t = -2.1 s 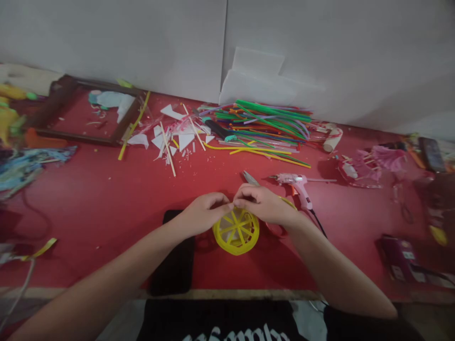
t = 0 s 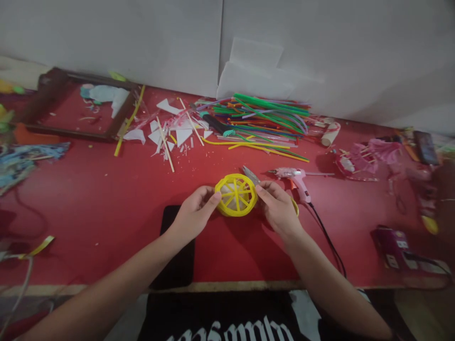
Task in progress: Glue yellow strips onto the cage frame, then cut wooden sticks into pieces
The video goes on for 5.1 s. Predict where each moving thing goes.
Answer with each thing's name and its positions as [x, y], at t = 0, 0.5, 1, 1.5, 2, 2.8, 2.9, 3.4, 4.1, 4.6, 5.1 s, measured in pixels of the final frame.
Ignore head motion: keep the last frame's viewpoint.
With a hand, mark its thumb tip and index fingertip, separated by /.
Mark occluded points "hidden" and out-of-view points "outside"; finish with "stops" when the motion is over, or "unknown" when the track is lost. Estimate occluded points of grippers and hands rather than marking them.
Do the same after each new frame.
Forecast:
yellow pipe-cleaner cage frame: [236, 195] [239, 202] [240, 205] [237, 221] [241, 236] [241, 265] [242, 266] [244, 273] [240, 257] [245, 250] [265, 277]
left hand: [222, 192]/[220, 198] [222, 189]/[220, 194] [250, 213]/[240, 184] [241, 192]/[242, 196] [237, 203]/[237, 204] [241, 216]/[241, 215] [242, 217]/[242, 217] [245, 223]/[245, 223] [249, 206]/[239, 214] [239, 198]/[236, 208] [248, 216]/[238, 226]
right hand: [257, 186]/[257, 188] [253, 185]/[249, 185] [247, 197]/[247, 190] [249, 198]/[247, 197] [247, 205]/[246, 204] [256, 226]/[254, 222] [257, 225]/[255, 224] [260, 232]/[259, 231] [256, 224]/[248, 213] [249, 212]/[250, 209] [258, 228]/[257, 233]

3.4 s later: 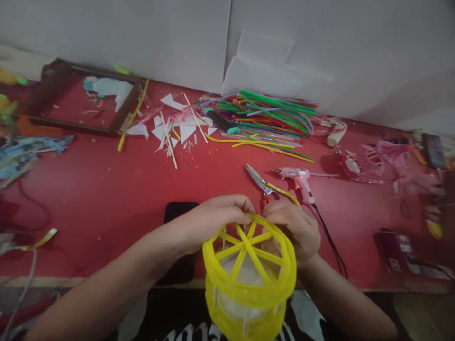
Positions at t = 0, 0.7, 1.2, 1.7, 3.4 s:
yellow pipe-cleaner cage frame: [249, 273] [245, 256] [249, 250] [271, 279] [297, 273]
left hand: [250, 223]/[250, 222] [254, 206]/[244, 213] [244, 197]/[241, 206] [254, 215]/[243, 226] [256, 203]/[245, 221]
right hand: [266, 232]/[264, 231] [261, 224]/[253, 213] [254, 211]/[255, 209] [265, 229]/[262, 233] unknown

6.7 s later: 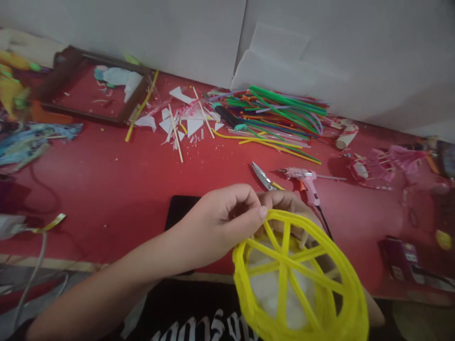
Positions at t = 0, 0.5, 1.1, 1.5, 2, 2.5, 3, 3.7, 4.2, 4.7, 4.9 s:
yellow pipe-cleaner cage frame: [297, 278] [269, 250] [247, 213] stops
left hand: [267, 209]/[253, 226] [250, 195]/[240, 209] [236, 196]/[230, 198] [211, 170]/[208, 161] [213, 168]/[215, 160] [223, 175]/[226, 168] [215, 166]/[218, 156] [224, 175]/[224, 168] [217, 164]/[217, 168] [245, 250]/[240, 184] [251, 263]/[249, 194]

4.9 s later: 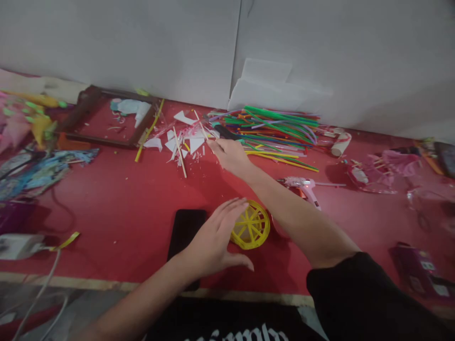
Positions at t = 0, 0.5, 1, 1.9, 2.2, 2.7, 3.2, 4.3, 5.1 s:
yellow pipe-cleaner cage frame: [250, 224] [250, 224] [250, 224] [250, 224] [250, 224] [250, 224] [250, 224] [250, 224] [233, 191]
long wooden stick: [202, 128] [202, 128] [202, 128] [202, 128] [202, 128] [201, 126] [224, 151] [263, 170] [265, 240]
pink hot glue gun: [306, 187] [306, 187] [306, 187] [306, 187] [306, 187] [306, 187] [306, 187] hidden [318, 201]
left hand: [255, 275]/[249, 205] [257, 266]/[252, 205] [259, 256]/[249, 200] [208, 167]/[205, 160] [211, 144]/[205, 147] [207, 143]/[204, 148] [221, 184]/[219, 186] [212, 188]/[203, 176] [243, 219]/[242, 224]
right hand: [210, 143]/[214, 156] [213, 145]/[213, 154] [221, 144]/[214, 144] [251, 161]/[254, 173] [270, 173]/[265, 172] [319, 206]/[315, 206] [276, 196]/[269, 190] [290, 167]/[286, 167] [319, 217]/[323, 210]

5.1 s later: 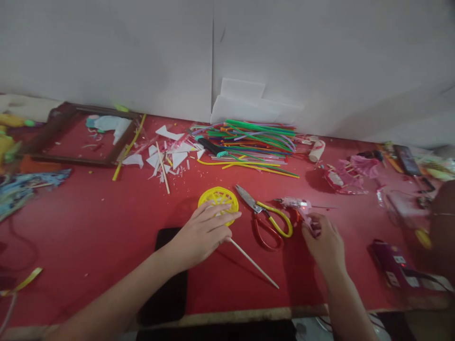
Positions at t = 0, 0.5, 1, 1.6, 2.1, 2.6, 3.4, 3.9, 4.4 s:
yellow pipe-cleaner cage frame: [218, 206] [219, 176] stops
long wooden stick: [247, 258] [254, 212] [271, 245] [245, 227] [200, 240] [205, 230] [206, 219] [210, 216] [210, 214]
scissors with red and yellow handles: [257, 207] [257, 207] [256, 199] [271, 189] [269, 201] [260, 212] [243, 227] [247, 225] [247, 226]
left hand: [228, 235]/[229, 239] [228, 193]/[229, 195] [243, 231]/[238, 230] [227, 221]/[225, 218] [210, 198]/[217, 198] [210, 201]/[212, 191] [208, 212]/[219, 200] stops
right hand: [304, 224]/[307, 216] [295, 211]/[295, 201] [262, 217]/[269, 211] [268, 206]/[277, 198] [262, 209]/[267, 199] [252, 216]/[261, 211] [240, 231]/[258, 231] [242, 230]/[260, 229] [243, 234]/[260, 230]

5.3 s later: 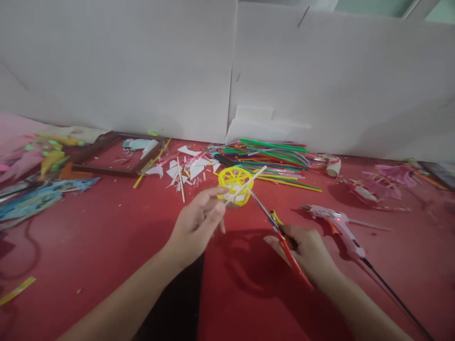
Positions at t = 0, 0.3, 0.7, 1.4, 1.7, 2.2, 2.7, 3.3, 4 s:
long wooden stick: [242, 189] [261, 167] [264, 173] [258, 174] [257, 175] [256, 175] [253, 180] [257, 179] [258, 179]
scissors with red and yellow handles: [276, 226] [285, 214] [280, 238] [275, 231] stops
left hand: [224, 202]/[226, 192] [199, 180]/[211, 185] [214, 201]/[224, 182] [223, 203]/[230, 187] [223, 204]/[230, 190] [222, 201]/[233, 192] [223, 202]/[234, 187] [223, 206]/[234, 194] [225, 205]/[234, 195]
right hand: [265, 240]/[288, 250] [289, 224]/[304, 266] [290, 239]/[331, 306] [289, 230]/[311, 284] [289, 231]/[312, 285] [289, 231]/[312, 287] [284, 238]/[314, 293] [292, 235]/[314, 290] [287, 236]/[313, 292]

